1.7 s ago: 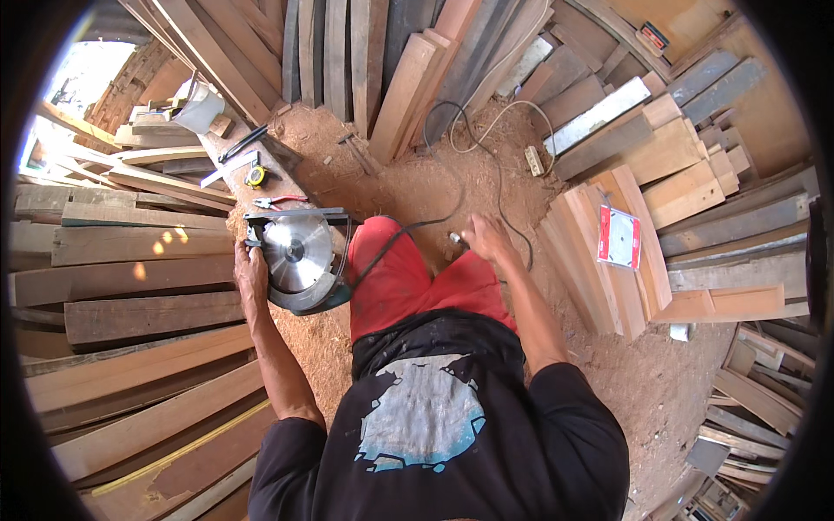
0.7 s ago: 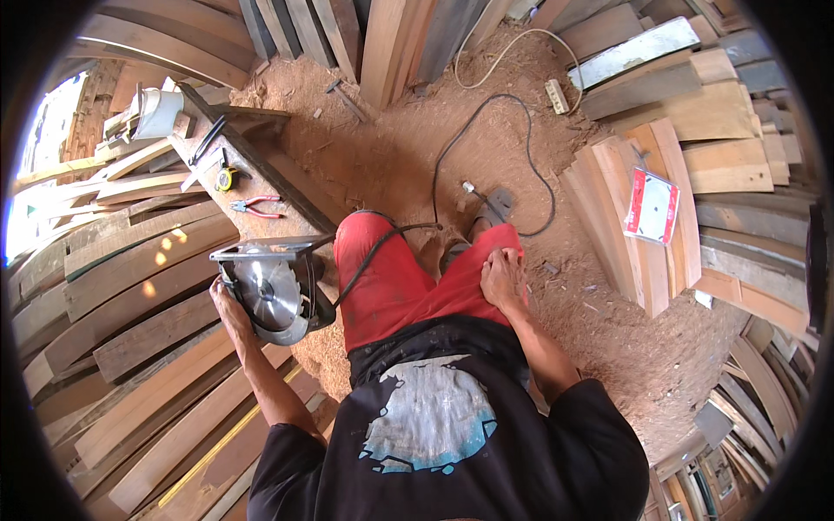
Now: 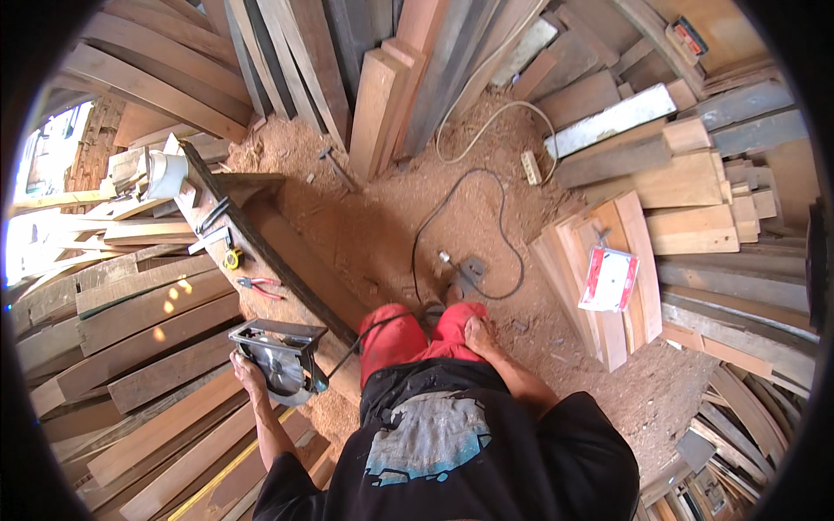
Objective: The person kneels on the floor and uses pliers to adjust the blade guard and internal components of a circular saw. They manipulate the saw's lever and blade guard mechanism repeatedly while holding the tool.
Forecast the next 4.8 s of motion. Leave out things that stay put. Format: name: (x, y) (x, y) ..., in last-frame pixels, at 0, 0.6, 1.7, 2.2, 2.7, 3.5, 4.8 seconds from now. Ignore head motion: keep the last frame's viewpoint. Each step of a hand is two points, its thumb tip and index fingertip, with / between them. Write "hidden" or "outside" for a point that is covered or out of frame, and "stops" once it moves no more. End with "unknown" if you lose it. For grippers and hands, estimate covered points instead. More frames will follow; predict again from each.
thin metal file: hidden hidden hidden hidden hidden outside (533, 101)
left hand: (236, 354)/(239, 346) (245, 346)/(249, 339) (193, 320)/(189, 312) (210, 280)/(196, 266) (430, 201)/(429, 189) (424, 261)/(421, 266) (455, 200)/(451, 202)
right hand: (468, 325)/(471, 325) (458, 288)/(462, 289) (488, 258)/(492, 256) (532, 231)/(534, 231) (585, 46)/(588, 54) outside (531, 101)/(528, 99)

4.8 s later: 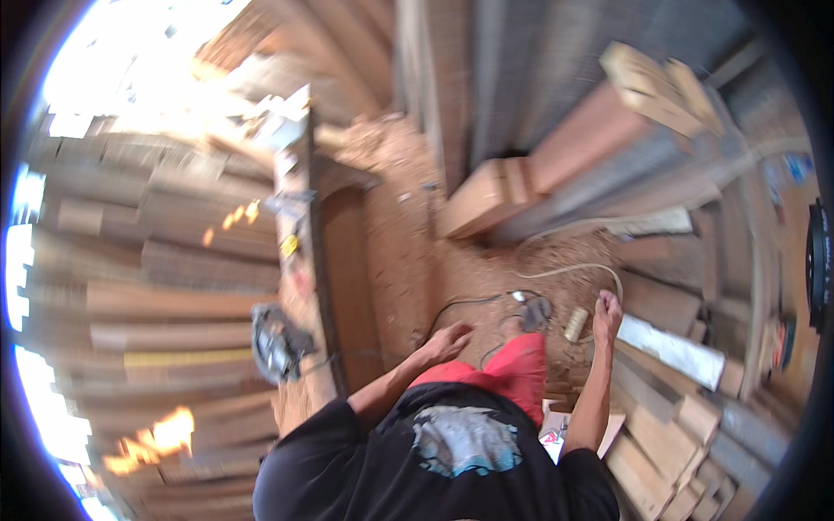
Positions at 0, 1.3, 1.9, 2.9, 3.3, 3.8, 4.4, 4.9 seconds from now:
circular saw: (278, 344) (292, 333) hidden (291, 334) (283, 330) stops
thin metal file: (605, 297) (256, 313) (259, 311) (254, 306) (384, 285) (619, 321) (758, 258) (761, 233)
left hand: (469, 337)/(470, 331) (293, 350)/(271, 343) unknown
right hand: (602, 297)/(604, 291) (256, 311)/(256, 307) (258, 310)/(258, 306) (253, 299)/(256, 296) (388, 305)/(388, 295) (601, 330)/(603, 325) (755, 277)/(756, 271) (763, 249)/(766, 243)

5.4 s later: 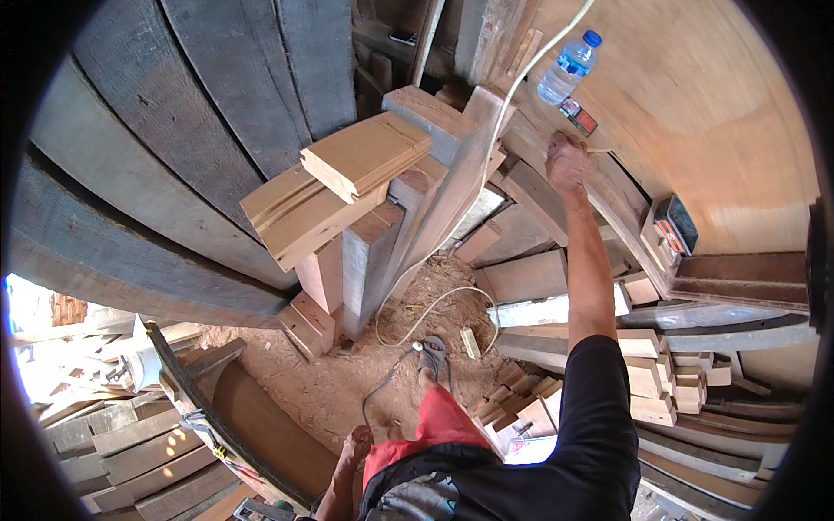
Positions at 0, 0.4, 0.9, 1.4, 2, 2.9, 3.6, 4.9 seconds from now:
circular saw: (261, 512) (261, 512) (261, 512) (261, 512) (277, 518) stops
small thin metal pin: hidden (533, 114) (451, 285) (335, 465) (245, 516) (249, 509) stops
left hand: (370, 434)/(370, 431) (371, 443)/(370, 440) (383, 433)/(380, 426) (340, 474)/(332, 463) (247, 518)/(243, 516) (248, 510)/(247, 509) (253, 514)/(252, 512) (255, 507)/(251, 506)
right hand: (554, 148)/(556, 136) (529, 129)/(532, 125) (447, 302)/(448, 287) (337, 463)/(339, 462) outside/(282, 510) (285, 513)/(287, 507) (287, 518)/(288, 515) outside/(289, 515)

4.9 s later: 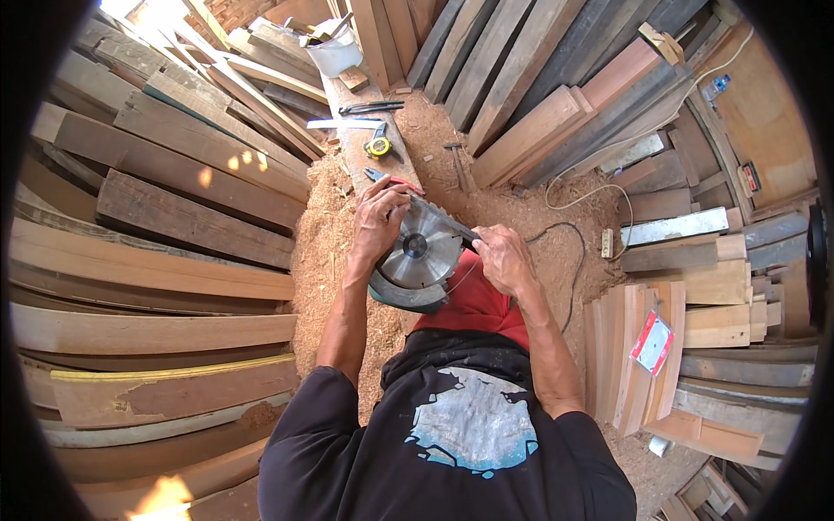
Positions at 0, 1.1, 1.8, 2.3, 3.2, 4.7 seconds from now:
right hand: (479, 242)/(476, 232) (624, 346)/(587, 296) (548, 259)/(533, 234) (462, 217)/(459, 212) (455, 219)/(452, 223) (450, 217)/(448, 220)

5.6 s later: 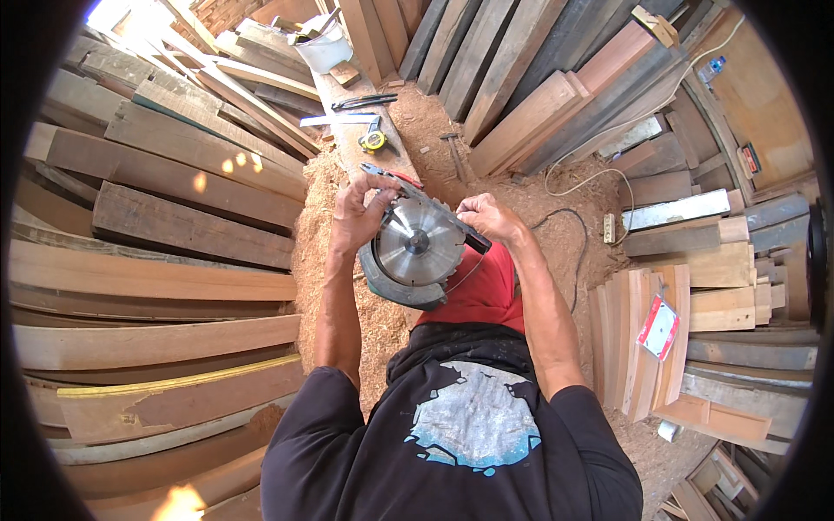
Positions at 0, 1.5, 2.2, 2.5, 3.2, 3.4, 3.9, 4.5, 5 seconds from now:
small thin metal pin: (390, 198) hidden hidden hidden (434, 193) (435, 191) (433, 188) (431, 186) (426, 186)
left hand: (392, 193)/(392, 187) (429, 181)/(429, 178) (431, 183)/(432, 179) (436, 180)/(435, 178) (437, 184)/(440, 180) (437, 182)/(440, 179) (436, 182)/(440, 182) (434, 174)/(438, 173) (427, 175)/(432, 174)
right hand: (459, 219)/(459, 223) (458, 219)/(460, 223) (459, 217)/(458, 220) (460, 213)/(461, 217) (463, 212)/(465, 215) (464, 212)/(465, 215) (465, 213)/(465, 217) (460, 206)/(458, 211) (454, 202)/(453, 207)

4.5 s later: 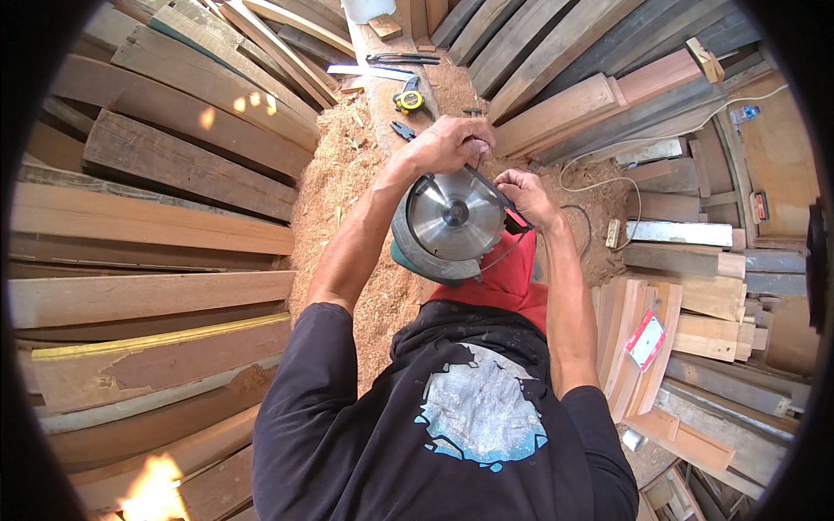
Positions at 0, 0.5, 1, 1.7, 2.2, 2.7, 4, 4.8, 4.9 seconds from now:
left hand: (484, 148)/(488, 147) (477, 148)/(481, 147) (476, 148)/(479, 147) (455, 132)/(459, 131) (467, 141)/(470, 140) (473, 152)/(476, 149) (464, 172)/(471, 166) (468, 178)/(477, 175) (469, 177)/(476, 175)
right hand: (497, 186)/(493, 190) (491, 180)/(489, 185) (490, 180)/(488, 184) (538, 198)/(532, 205) (531, 244)/(524, 251) (508, 186)/(506, 189) (484, 203)/(484, 207) (508, 203)/(505, 212) (520, 205)/(516, 214)

